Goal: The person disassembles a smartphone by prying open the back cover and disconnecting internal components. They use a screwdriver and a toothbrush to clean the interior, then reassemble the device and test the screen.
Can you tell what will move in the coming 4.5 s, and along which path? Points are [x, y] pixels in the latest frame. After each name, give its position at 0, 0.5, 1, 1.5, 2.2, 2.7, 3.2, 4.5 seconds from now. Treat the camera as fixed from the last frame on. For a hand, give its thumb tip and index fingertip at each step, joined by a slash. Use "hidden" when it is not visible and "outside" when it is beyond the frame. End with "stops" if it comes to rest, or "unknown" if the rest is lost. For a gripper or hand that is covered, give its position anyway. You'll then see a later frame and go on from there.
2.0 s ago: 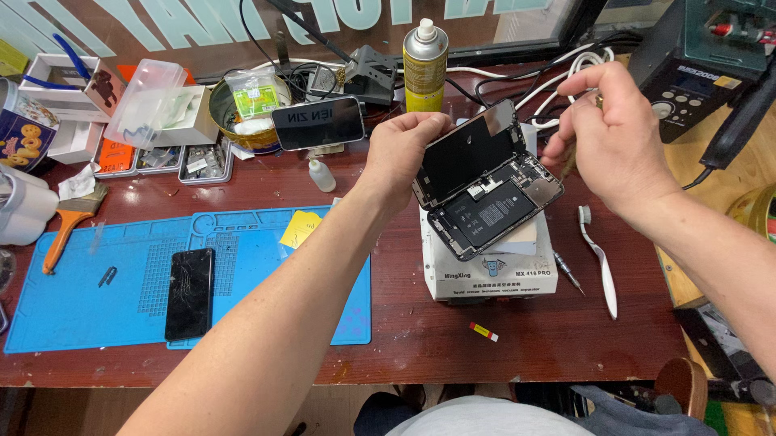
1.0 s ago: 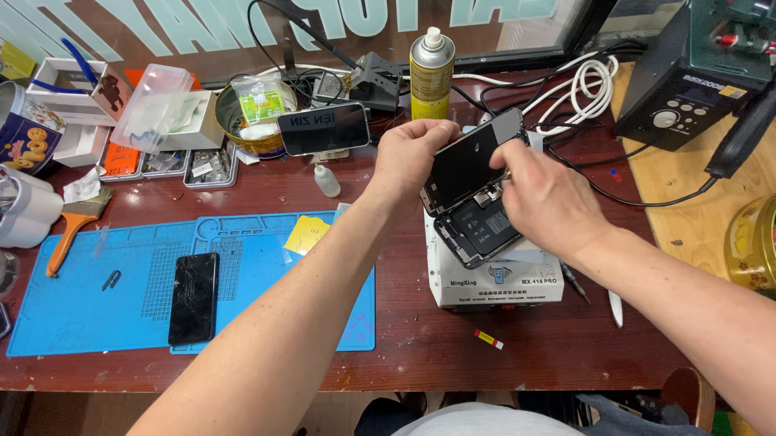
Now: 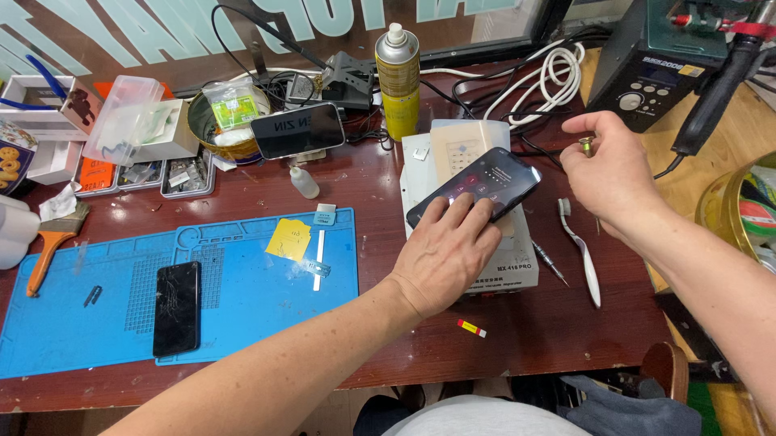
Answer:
smartphone with opening screen: [480, 189] [485, 188] [473, 210] [473, 210] [473, 210] [473, 210] [473, 210] [479, 199]
brass precision screwdriver: [587, 149] [554, 137] [471, 130] [444, 115] [462, 99] [493, 108] [508, 136] [556, 175]
left hand: [483, 248]/[483, 237] [485, 224]/[486, 214] [443, 142]/[457, 143] [407, 149]/[415, 150] [417, 159]/[414, 161] [419, 169]/[421, 163] [412, 160]/[414, 157] [473, 257]/[448, 195]
right hand: [567, 154]/[569, 130] [531, 138]/[529, 115] [452, 134]/[441, 101] [412, 152]/[420, 112] [436, 115]/[442, 108] [462, 124]/[464, 115] [469, 131]/[465, 111] [536, 183]/[537, 173]

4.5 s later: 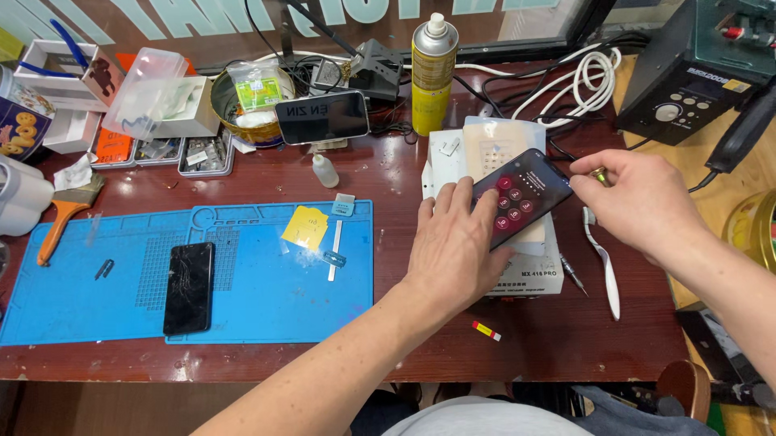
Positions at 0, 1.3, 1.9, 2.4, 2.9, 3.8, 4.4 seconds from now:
smartphone with opening screen: [514, 197] [501, 192] [493, 187] [495, 186] [496, 187] [494, 188] [503, 187]
brass precision screwdriver: [599, 178] [597, 137] [562, 152] [553, 148] [537, 156] [540, 152] [580, 132]
left hand: [511, 256]/[491, 190] [481, 150]/[482, 164] [468, 133]/[478, 157] [462, 124]/[476, 154] [459, 125]/[476, 158] [461, 125]/[475, 156] [469, 140]/[474, 134]
right hand: [578, 185]/[578, 175] [584, 132]/[603, 109] [550, 147]/[559, 124] [546, 150]/[543, 125] [527, 150]/[524, 137] [532, 149]/[521, 135] [572, 120]/[569, 99]

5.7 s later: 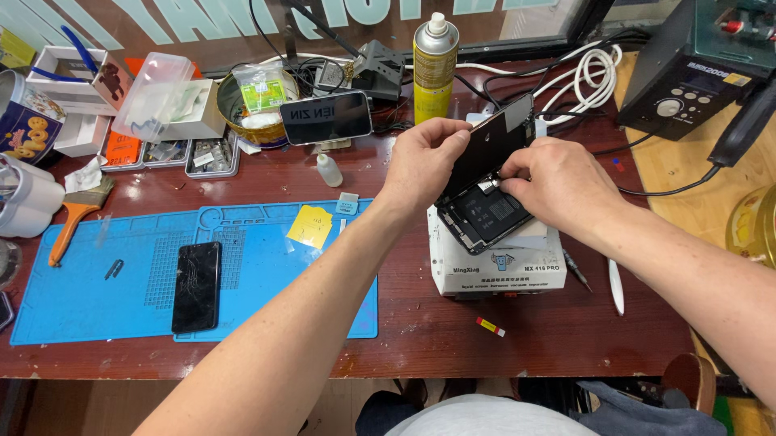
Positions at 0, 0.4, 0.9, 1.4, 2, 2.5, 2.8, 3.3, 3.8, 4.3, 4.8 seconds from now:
smartphone with opening screen: [485, 184] [487, 183] [484, 183] [485, 182] [493, 183] [515, 190] [523, 187] [520, 192] [506, 191] [492, 188] [505, 187]
left hand: [465, 133]/[470, 131] [465, 134]/[471, 131] [465, 133]/[470, 131] [466, 133]/[472, 131] [471, 138]/[476, 132] [494, 173]/[497, 153] [506, 196]/[510, 171] [504, 189]/[505, 166] [486, 155]/[492, 147] [482, 150]/[484, 142] [481, 149]/[485, 143]
right hand: [506, 187]/[509, 178] [512, 193]/[508, 182] [506, 192]/[508, 182] [511, 191]/[509, 186] [541, 185]/[538, 174] [497, 68]/[495, 68] [447, 123]/[442, 120] [436, 96]/[430, 90] [552, 165]/[550, 152] [524, 170]/[520, 164] [612, 94]/[590, 115]

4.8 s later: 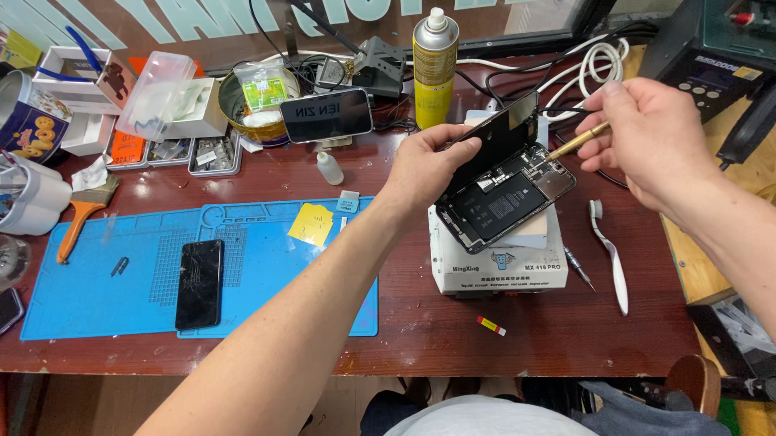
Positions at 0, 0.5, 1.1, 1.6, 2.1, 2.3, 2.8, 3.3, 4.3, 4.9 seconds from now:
smartphone with opening screen: [501, 180] [502, 179] [504, 178] [525, 188] [523, 186] [520, 182] [507, 191] stops
brass precision screwdriver: [575, 143] [552, 152] [561, 145] [626, 140] [596, 153] [570, 156] [556, 146] [622, 140] [650, 146] [610, 201]
left hand: [476, 142]/[481, 137] [478, 140]/[482, 134] [471, 125]/[481, 136] [511, 191]/[509, 172] [521, 239]/[514, 192] [527, 213]/[504, 176] [470, 175]/[464, 176] [450, 127]/[450, 119] [449, 125]/[447, 125] [484, 165]/[478, 136]
right hand: [609, 85]/[588, 107] [589, 100]/[568, 117] [604, 93]/[580, 110] [690, 75]/[649, 101] [649, 93]/[613, 116] [610, 100]/[582, 120] [599, 90]/[570, 108] [691, 86]/[652, 104] [702, 112]/[693, 111] [644, 159]/[626, 159]

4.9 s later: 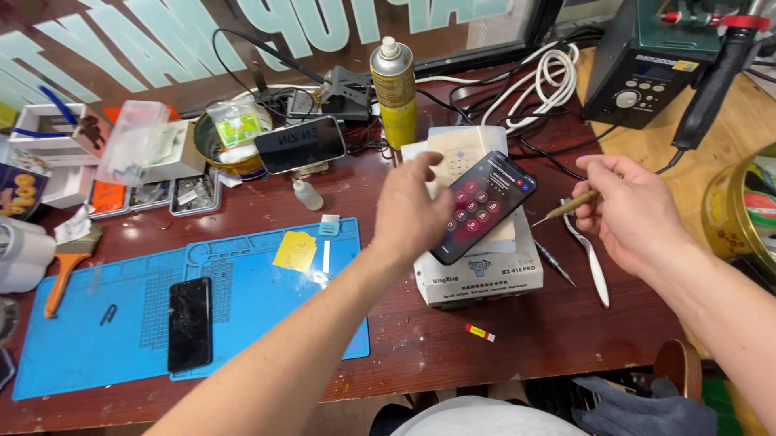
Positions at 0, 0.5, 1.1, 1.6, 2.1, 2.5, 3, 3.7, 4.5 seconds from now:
smartphone with opening screen: [478, 207] [502, 195] [507, 195] [510, 190] [515, 189] [498, 201] [488, 204] [470, 203] [481, 204]
brass precision screwdriver: [570, 206] [593, 221] [609, 225] [612, 220] [595, 219] [586, 218] [573, 220] [571, 205] [556, 258]
left hand: [446, 185]/[437, 158] [511, 229]/[479, 153] [505, 242]/[480, 158] [523, 219]/[492, 144] [525, 221]/[485, 140] [489, 255]/[453, 168] [469, 260]/[438, 182] [423, 189]/[425, 190] [467, 260]/[453, 197]
right hand: [594, 164]/[578, 166] [618, 181]/[600, 180] [632, 188]/[614, 185] [630, 184]/[612, 181] [609, 180]/[591, 180] [596, 174]/[578, 175] [581, 180]/[565, 178] [566, 140]/[548, 138] [550, 233]/[561, 228]

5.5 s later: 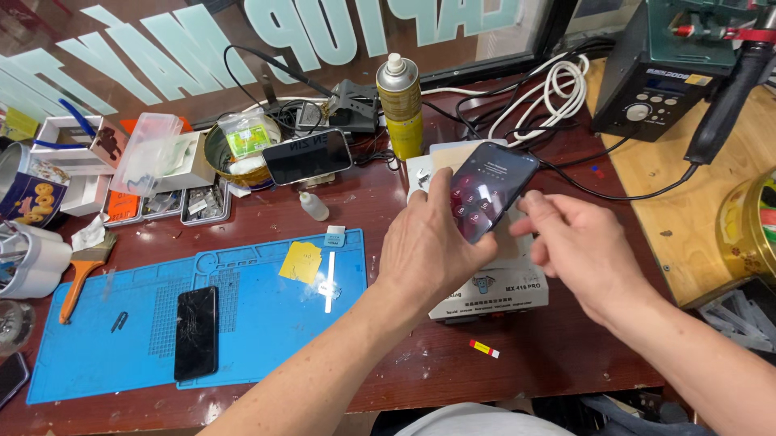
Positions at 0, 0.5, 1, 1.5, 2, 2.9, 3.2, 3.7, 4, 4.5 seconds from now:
smartphone with opening screen: [487, 194] [506, 165] [506, 171] [508, 174] [513, 174] [514, 173] [516, 173] [517, 174] [515, 184] [501, 201]
left hand: [489, 240]/[444, 170] [432, 142]/[475, 148] [448, 148]/[481, 146] [448, 143]/[478, 145] [450, 146]/[479, 146] [452, 143]/[481, 146] [454, 144]/[482, 147] [451, 149]/[485, 146] [451, 153]/[483, 156] [457, 174]/[480, 173]
right hand: [532, 203]/[516, 214] [549, 151]/[534, 125] [546, 151]/[531, 133] [547, 150]/[532, 129] [551, 149]/[537, 127] [556, 148]/[542, 126] [556, 148]/[544, 125] [555, 151]/[542, 129] [538, 145]/[541, 129] [495, 146]/[509, 129]

